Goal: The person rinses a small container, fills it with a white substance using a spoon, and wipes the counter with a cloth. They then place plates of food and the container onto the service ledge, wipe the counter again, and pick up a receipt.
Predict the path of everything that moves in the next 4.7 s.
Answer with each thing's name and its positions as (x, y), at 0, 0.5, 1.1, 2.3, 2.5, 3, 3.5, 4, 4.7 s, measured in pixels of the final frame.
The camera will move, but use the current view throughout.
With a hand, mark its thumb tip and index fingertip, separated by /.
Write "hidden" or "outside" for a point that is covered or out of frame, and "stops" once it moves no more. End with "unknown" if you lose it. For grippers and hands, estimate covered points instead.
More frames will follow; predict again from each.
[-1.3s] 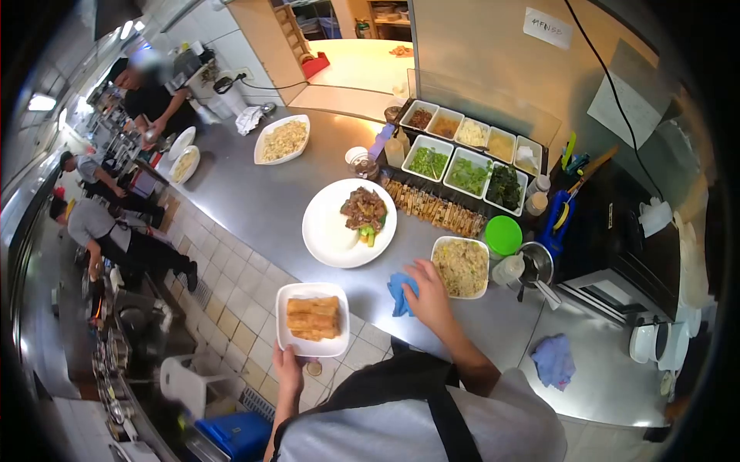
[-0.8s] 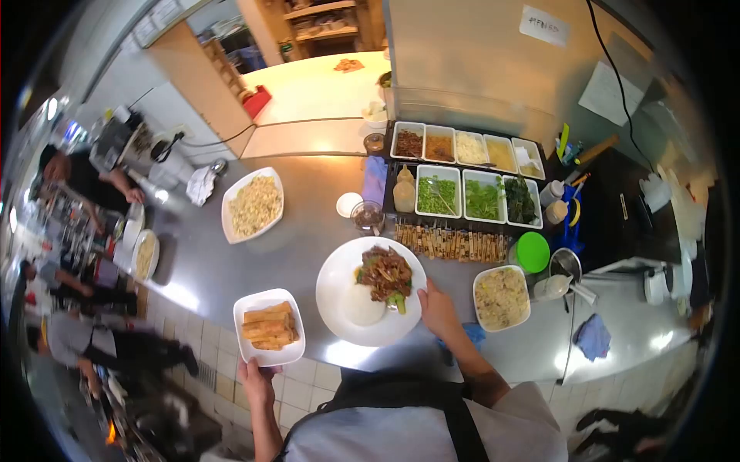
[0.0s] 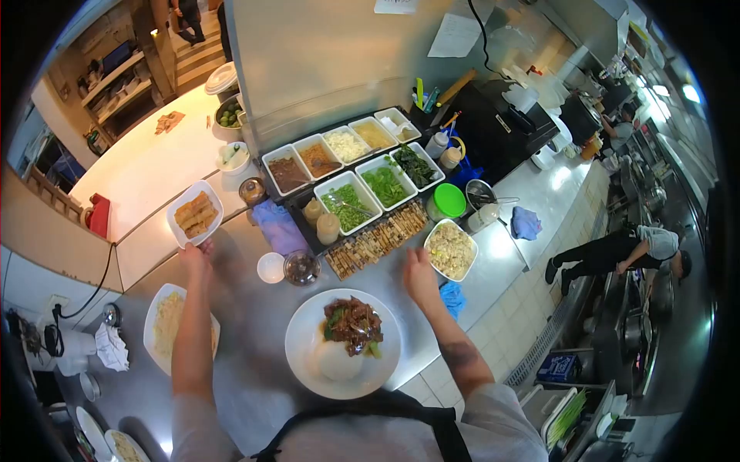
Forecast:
small clear round container: hidden hidden (89, 385) (89, 385) (89, 385) (86, 387) (125, 401) (147, 412) (147, 412)
wooden clothespin: hidden hidden (425, 205) (161, 234) hidden hidden hidden hidden hidden
left hand: (189, 242)/(189, 233) (187, 231)/(186, 229) (159, 253)/(169, 251) (114, 333)/(97, 323) (134, 383)/(122, 373) (88, 396)/(85, 398) (128, 413)/(130, 415) unknown
right hand: (408, 267)/(409, 253) (419, 242)/(420, 239) (425, 215)/(427, 214) (169, 238)/(162, 235) (170, 236)/(164, 233) (196, 288)/(171, 258) (179, 400)/(162, 382) (184, 443)/(169, 432) unknown

